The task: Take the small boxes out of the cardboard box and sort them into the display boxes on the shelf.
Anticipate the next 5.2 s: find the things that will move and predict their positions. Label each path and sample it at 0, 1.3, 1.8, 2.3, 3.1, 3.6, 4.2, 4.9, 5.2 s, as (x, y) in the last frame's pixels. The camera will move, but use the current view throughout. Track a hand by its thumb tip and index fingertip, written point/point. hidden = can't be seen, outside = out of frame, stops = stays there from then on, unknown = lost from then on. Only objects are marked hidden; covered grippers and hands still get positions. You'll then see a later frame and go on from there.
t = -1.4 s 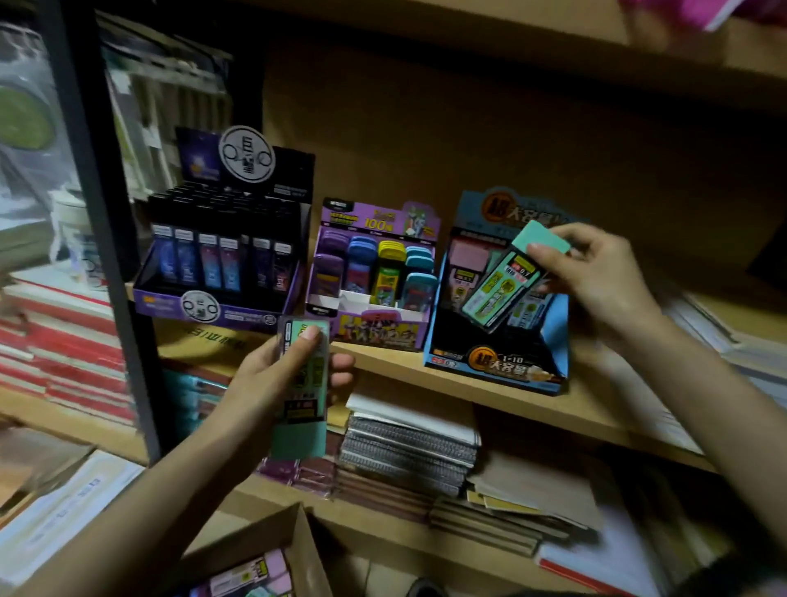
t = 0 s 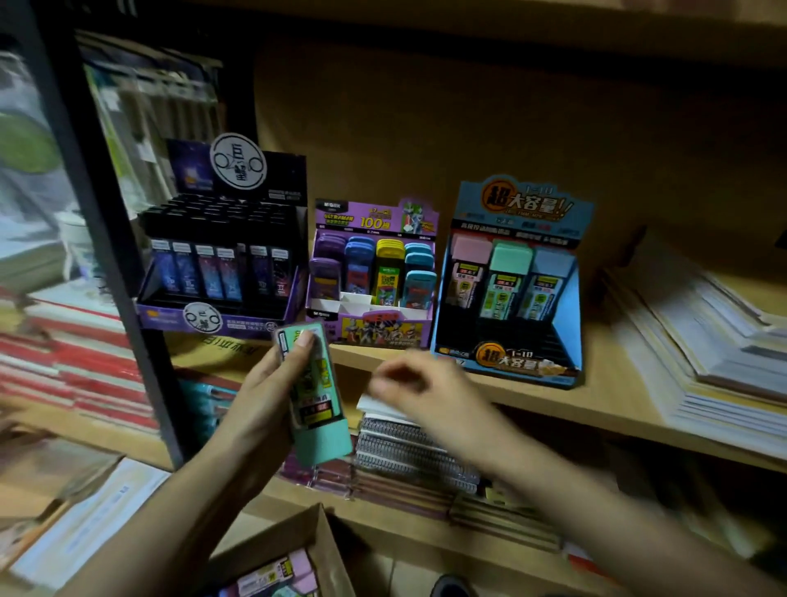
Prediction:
mint green lead refill case: (312, 394) (526, 267) (510, 279) (504, 287) stops
left hand: (310, 335)/(328, 343) (444, 361)/(439, 320) (443, 352)/(437, 319) (442, 349)/(435, 322) outside outside outside outside outside
right hand: (368, 387)/(367, 377) (539, 238)/(537, 225) (516, 253)/(515, 238) (515, 271)/(515, 249) (328, 565)/(322, 563) outside outside outside outside

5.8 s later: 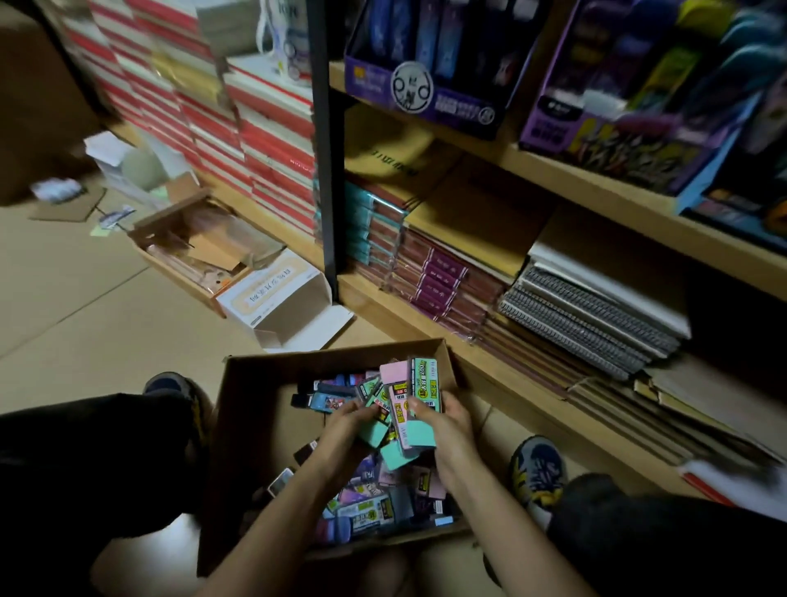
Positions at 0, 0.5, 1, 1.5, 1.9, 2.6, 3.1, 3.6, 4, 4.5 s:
mint green lead refill case: (424, 400) (518, 347) outside outside outside outside stops
pink lead refill case: (401, 406) (451, 340) (535, 196) (551, 152) (573, 155) (593, 193) outside outside (782, 97) outside
mint green lead refill case: (379, 416) (427, 342) (520, 176) (541, 127) (557, 134) (580, 176) (618, 126) (600, 129) (603, 128) (620, 148)
mint green lead refill case: (391, 443) (441, 383) (520, 242) (542, 191) (562, 193) (578, 233) (597, 190) (582, 190) (585, 190) (595, 205)
left hand: (380, 407)/(386, 406) (455, 338)/(446, 333) (557, 185)/(534, 177) (571, 140)/(565, 120) (594, 136)/(595, 123) (618, 172)/(606, 168) (610, 135)/(603, 138) (592, 129)/(583, 130) (596, 134)/(588, 131) (617, 152)/(605, 148)
right hand: (407, 403)/(411, 392) (504, 339)/(502, 322) (774, 219)/outside outside outside (622, 165)/(658, 143) outside outside outside outside

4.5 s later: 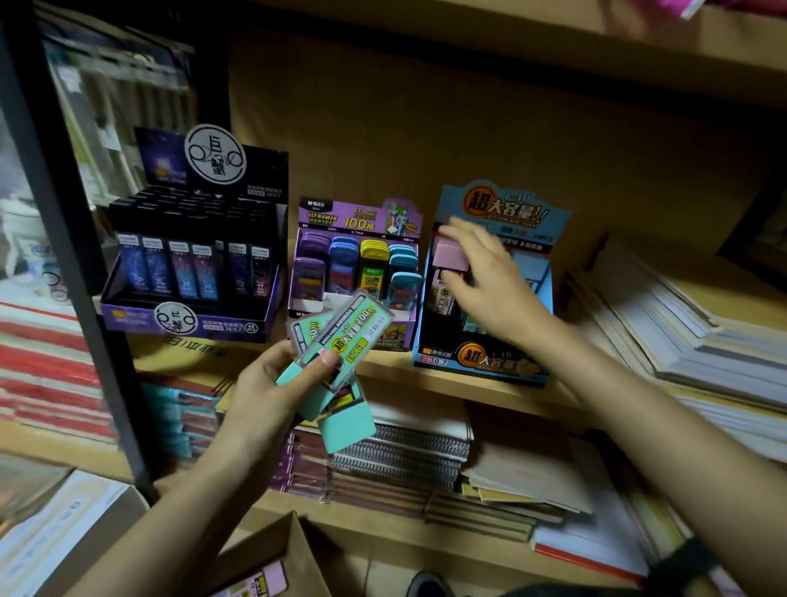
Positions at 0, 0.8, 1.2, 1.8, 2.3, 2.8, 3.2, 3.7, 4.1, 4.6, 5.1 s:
mint green lead refill case: (338, 353) (357, 399) (504, 264) (489, 297) (488, 298) (519, 276) hidden hidden hidden hidden hidden
mint green lead refill case: (337, 396) (338, 434) (346, 386) (343, 388) (373, 392) (455, 289) (538, 290) (506, 307) (499, 311) (495, 315) (493, 319)
left hand: (334, 360)/(335, 348) (347, 378)/(348, 355) (342, 366)/(349, 348) (342, 366)/(348, 348) (368, 372)/(367, 354) (441, 280)/(437, 274) (461, 332)/(445, 305) (434, 366)/(433, 340) (433, 366)/(434, 341) (393, 369)/(391, 360) outside
right hand: (441, 268)/(437, 226) (373, 425)/(369, 395) (497, 295)/(507, 282) (494, 317)/(497, 299) (493, 320)/(502, 320) (524, 294)/(490, 288) (572, 266)/(565, 263) (508, 277)/(503, 273) (503, 284)/(500, 271) (494, 298)/(494, 276) outside

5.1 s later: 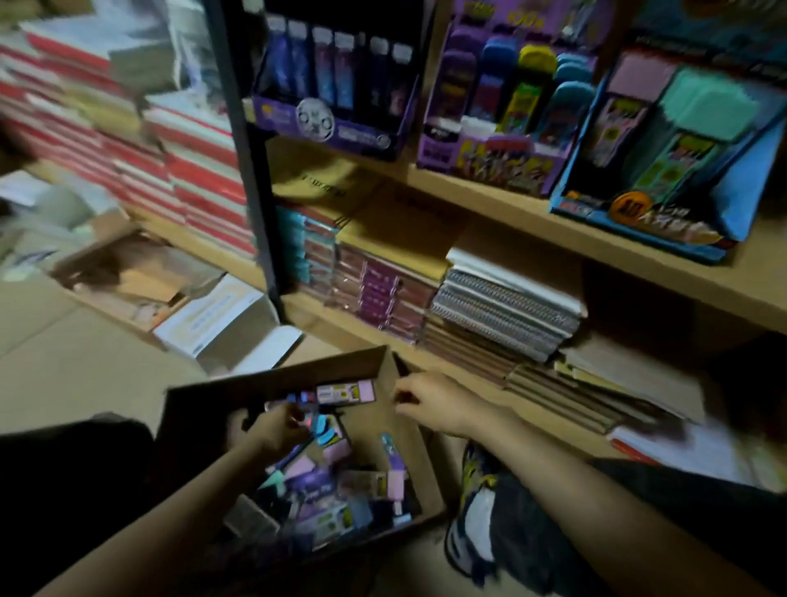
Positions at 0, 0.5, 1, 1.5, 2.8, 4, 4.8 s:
pink lead refill case: (371, 484) (359, 481) (358, 489) (367, 506) (407, 350) (673, 65) (628, 108)
light blue lead refill case: (334, 522) (334, 522) (339, 520) (344, 530) (342, 306) (485, 52) (460, 98)
slim teal lead tube with black cap: hidden hidden hidden hidden (378, 288) (511, 60) (491, 100)
slim purple lead tube with black cap: hidden hidden hidden hidden (321, 326) (428, 164) (415, 193)
left hand: (306, 429)/(302, 422) (307, 500)/(291, 473) (323, 515)/(313, 478) (327, 531)/(330, 493) (352, 327)/(361, 323) (468, 112)/(479, 101) (445, 152)/(458, 138)
right hand: (394, 403)/(393, 403) (362, 488)/(362, 464) (359, 501)/(363, 472) (378, 519)/(362, 501) (409, 340)/(419, 316) (703, 30)/(694, 14) (658, 57)/(655, 71)

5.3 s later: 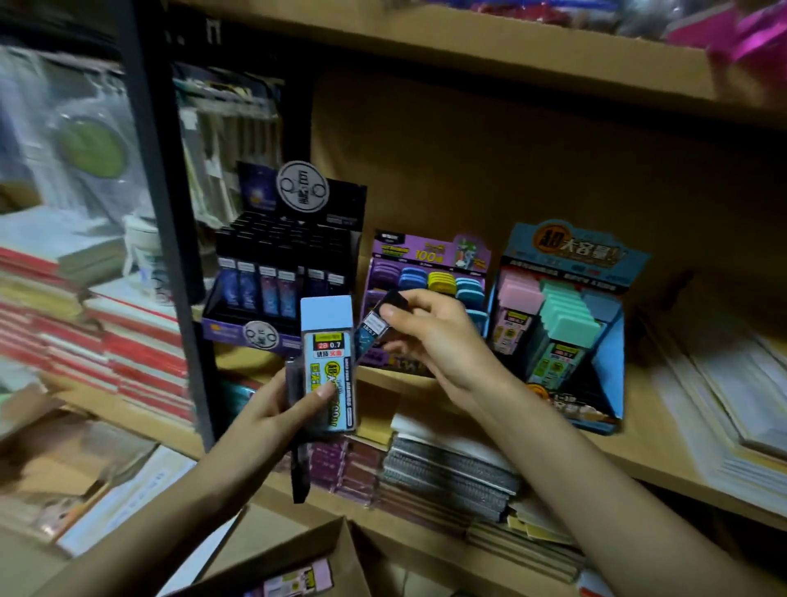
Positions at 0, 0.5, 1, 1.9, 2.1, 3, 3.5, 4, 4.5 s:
light blue lead refill case: (328, 363) (180, 352) (205, 352) (421, 387) (535, 356) (590, 330) (594, 329) (602, 319) (602, 319)
slim teal lead tube with black cap: (379, 322) (325, 280) (308, 294) (320, 294) stops
slim purple lead tube with black cap: (296, 431) (155, 424) (177, 425) (364, 446) (408, 428) (486, 393) (494, 382) (437, 332) (370, 258)
left hand: (327, 385)/(335, 363) (176, 372)/(192, 354) (185, 370)/(206, 349) (414, 413)/(425, 395) (456, 384)/(467, 392) (503, 359)/(514, 364) (491, 350)/(497, 348) (418, 323)/(414, 317) (323, 320)/(310, 284)
right hand: (383, 309)/(380, 308) (323, 249)/(327, 232) (305, 267)/(307, 252) (448, 335)/(447, 330) (578, 314)/(578, 308) (619, 309)/(616, 299) (625, 302)/(618, 287) (476, 336)/(481, 336) (370, 228)/(381, 232)

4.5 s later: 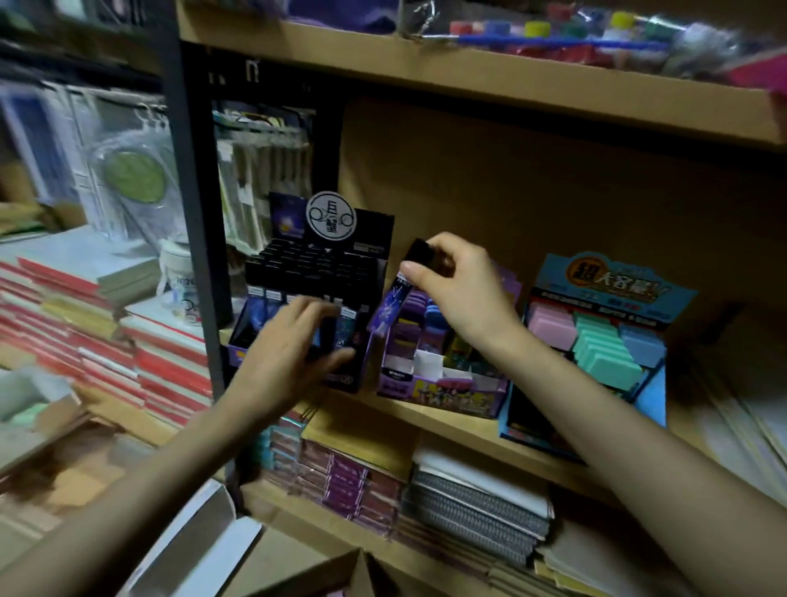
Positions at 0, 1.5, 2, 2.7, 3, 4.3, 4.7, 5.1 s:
slim purple lead tube with black cap: (397, 291) (354, 327) (353, 331) hidden hidden hidden hidden hidden
left hand: (348, 352)/(336, 314) (282, 352)/(292, 334) outside outside outside outside outside outside
right hand: (399, 263)/(410, 267) (356, 296)/(355, 270) (363, 561)/(352, 545) outside outside outside outside outside

